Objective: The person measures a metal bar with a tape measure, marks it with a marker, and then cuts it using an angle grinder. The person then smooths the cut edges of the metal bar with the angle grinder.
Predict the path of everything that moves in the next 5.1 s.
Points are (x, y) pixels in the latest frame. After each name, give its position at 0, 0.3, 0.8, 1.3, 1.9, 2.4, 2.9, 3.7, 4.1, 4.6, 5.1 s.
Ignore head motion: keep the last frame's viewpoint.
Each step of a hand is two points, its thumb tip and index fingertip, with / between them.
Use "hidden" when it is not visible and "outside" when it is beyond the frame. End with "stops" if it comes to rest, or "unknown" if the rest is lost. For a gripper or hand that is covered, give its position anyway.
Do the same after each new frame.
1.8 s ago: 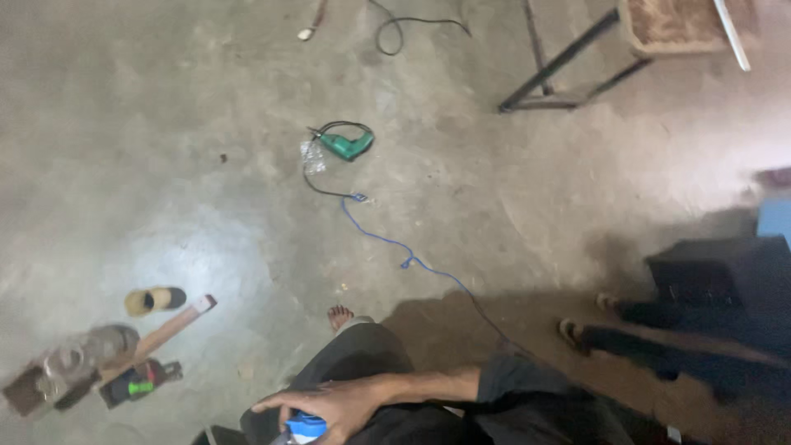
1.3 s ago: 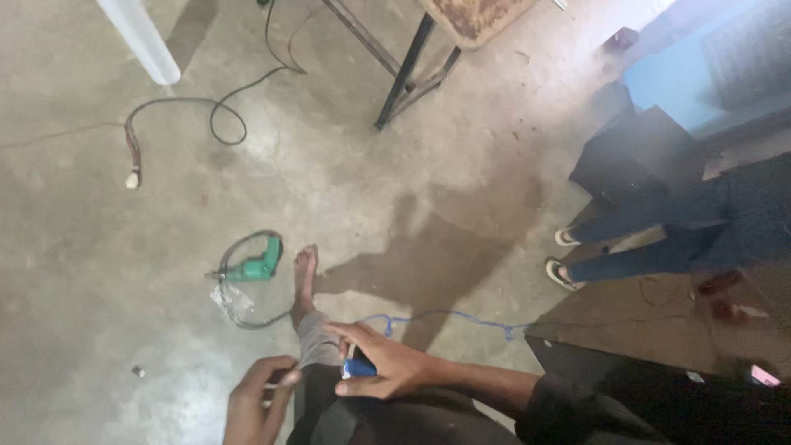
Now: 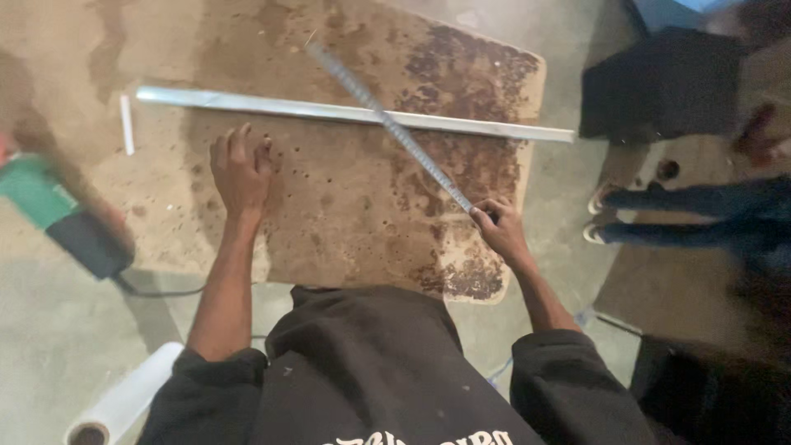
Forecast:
blue tape measure: (487, 218) (494, 251) (488, 191) (406, 151) (383, 141) (393, 148) (393, 148) (391, 153) stops
long silver metal bar: (358, 115) (349, 105) (366, 143) (374, 151) (364, 143) (365, 146) (370, 155) stops
white marker: (127, 124) (127, 124) (127, 124) (127, 124) (146, 115) (136, 122) (340, 275) (313, 124) stops
left hand: (267, 148)/(252, 134) (299, 104)/(294, 92) (348, 140)/(343, 122) (128, 122)/(109, 122) (160, 121)/(150, 122) (148, 133)/(144, 135) (305, 273)/(339, 264) (329, 132)/(324, 129) (333, 133)/(329, 130) stops
right hand: (476, 214)/(477, 215) (489, 238)/(485, 238) (474, 185)/(476, 185) (394, 155)/(394, 150) (375, 146)/(373, 141) (383, 152)/(391, 141) (383, 151)/(389, 143) (386, 152)/(388, 147) stops

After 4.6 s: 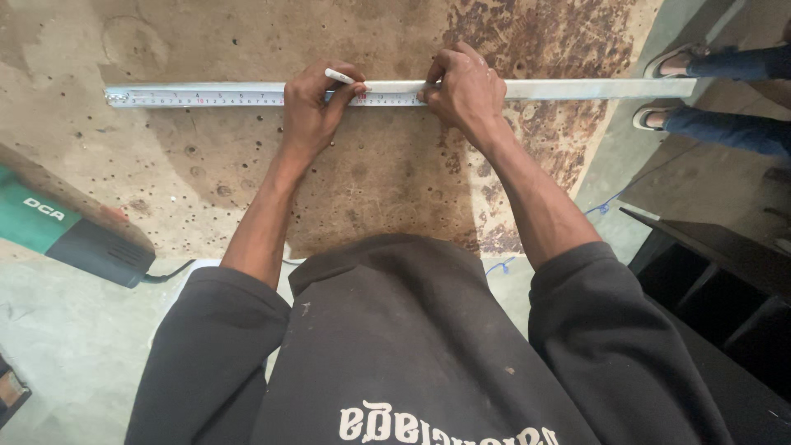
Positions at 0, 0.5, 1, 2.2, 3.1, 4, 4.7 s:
blue tape measure: (434, 91) (434, 90) (433, 94) (358, 109) (254, 49) stops
long silver metal bar: (400, 87) (398, 85) (399, 88) (425, 97) (536, 128) (549, 181) (532, 184)
white marker: (342, 78) (339, 73) (342, 75) (211, 183) hidden (285, 176) (285, 176)
left hand: (363, 83)/(359, 79) (362, 80)/(358, 76) (362, 80)/(359, 76) (235, 179)/(220, 170) (333, 162)/(331, 130) (407, 162)/(424, 130) (381, 186)/(393, 165)
right hand: (426, 96)/(435, 86) (428, 94)/(434, 86) (425, 97)/(435, 86) (320, 103)/(338, 55) (568, 147)/(580, 122) (546, 264)/(574, 250) (499, 279)/(523, 263)

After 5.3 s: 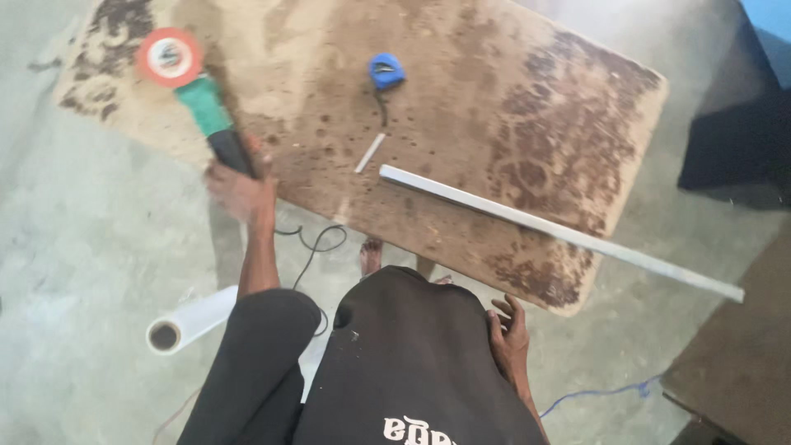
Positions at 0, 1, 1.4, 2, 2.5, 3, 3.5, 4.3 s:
long silver metal bar: (559, 231) (559, 231) (559, 231) (562, 229) (610, 243) (592, 237) stops
green angle grinder with red disc: (208, 114) (661, 357) (666, 386) (678, 397) (652, 327) (626, 284) (623, 278) (618, 284)
left hand: (269, 157)/(208, 159) (588, 390)/(593, 347) (592, 413)/(599, 387) (477, 213)/(485, 199) (533, 230)/(532, 212) (536, 228)/(534, 211) (537, 228)/(532, 210) (530, 226)/(534, 212)
right hand: (492, 309)/(507, 291) (696, 379)/(648, 331) (684, 410)/(651, 367) (734, 419)/(663, 375) (699, 328)/(629, 321) (667, 269)/(608, 283) (663, 264)/(605, 279) (656, 267)/(608, 285)

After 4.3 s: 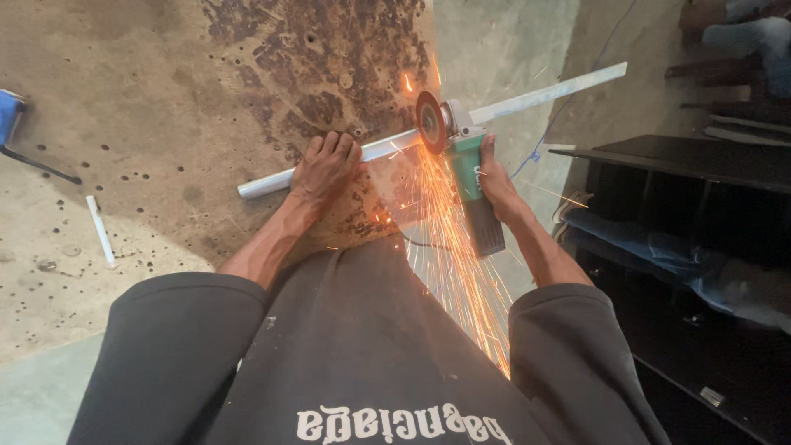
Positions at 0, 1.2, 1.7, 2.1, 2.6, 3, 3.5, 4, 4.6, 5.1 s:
long silver metal bar: (418, 136) (430, 128) (472, 135) (451, 142) (455, 143) (454, 143) (454, 141) (467, 135) (454, 127) (451, 133)
green angle grinder with red disc: (467, 171) (473, 206) (546, 203) (519, 176) (520, 174) (518, 174) (516, 188) (512, 210) (527, 186) (524, 176)
left hand: (357, 165)/(350, 147) (365, 168)/(351, 148) (424, 158)/(422, 143) (430, 160)/(422, 145) (429, 161)/(422, 146) (430, 160)/(420, 146) (427, 160)/(421, 143) (429, 161)/(422, 142) (420, 150)/(403, 139) (423, 152)/(396, 145)
right hand: (491, 138)/(462, 163) (500, 174)/(466, 198) (581, 178)/(532, 196) (552, 145)/(507, 174) (552, 144)/(507, 174) (550, 143)/(506, 174) (547, 156)/(506, 185) (540, 183)/(503, 211) (562, 158)/(515, 182) (559, 144)/(511, 171)

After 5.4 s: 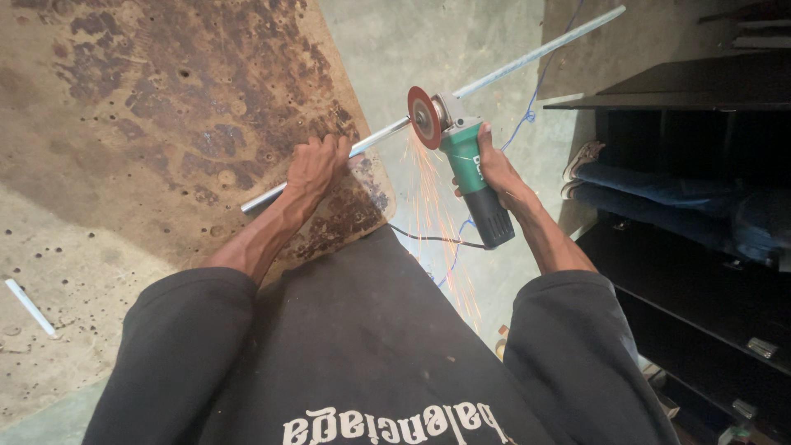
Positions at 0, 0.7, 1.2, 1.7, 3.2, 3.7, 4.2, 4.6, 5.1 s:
long silver metal bar: (407, 121) (405, 124) (406, 123) (408, 122) (393, 130) (271, 71) outside outside outside
green angle grinder with red disc: (465, 162) (465, 160) (466, 169) (466, 176) (530, 301) (535, 343) (494, 342) (404, 339) (329, 393)
left hand: (360, 157)/(333, 153) (360, 157)/(336, 153) (360, 157)/(341, 147) (360, 157)/(335, 152) (358, 158)/(341, 148) (223, 209)/(209, 204) outside outside (308, 354)/(320, 336)
right hand: (488, 123)/(455, 160) (483, 120)/(460, 161) (485, 129)/(456, 168) (483, 137)/(457, 176) (562, 278)/(510, 277) (565, 302)/(513, 289) (540, 288)/(480, 269) (469, 275)/(416, 265) (390, 222)/(327, 224)

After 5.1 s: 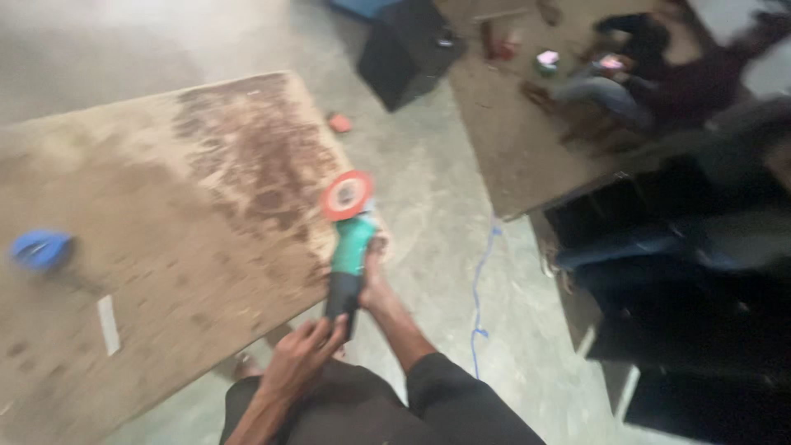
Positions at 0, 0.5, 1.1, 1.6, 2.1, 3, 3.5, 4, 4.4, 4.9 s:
short silver metal bar piece: hidden hidden hidden hidden hidden outside outside outside (158, 322) (152, 327)
green angle grinder with red disc: (351, 252) (302, 230) (289, 246) (211, 263) (211, 263) (211, 263) (211, 263) (211, 263) (211, 263) (298, 235)
left hand: (331, 351)/(341, 319) (321, 289)/(290, 274) (276, 308)/(245, 304) outside outside outside outside outside (172, 321)/(162, 311) (326, 251)/(289, 244)
right hand: (385, 233)/(339, 247) (301, 231)/(288, 254) (302, 302)/(309, 277) (184, 400)/(158, 362) outside outside outside (138, 440)/(98, 437) (361, 337)/(359, 327) (394, 257)/(367, 265)

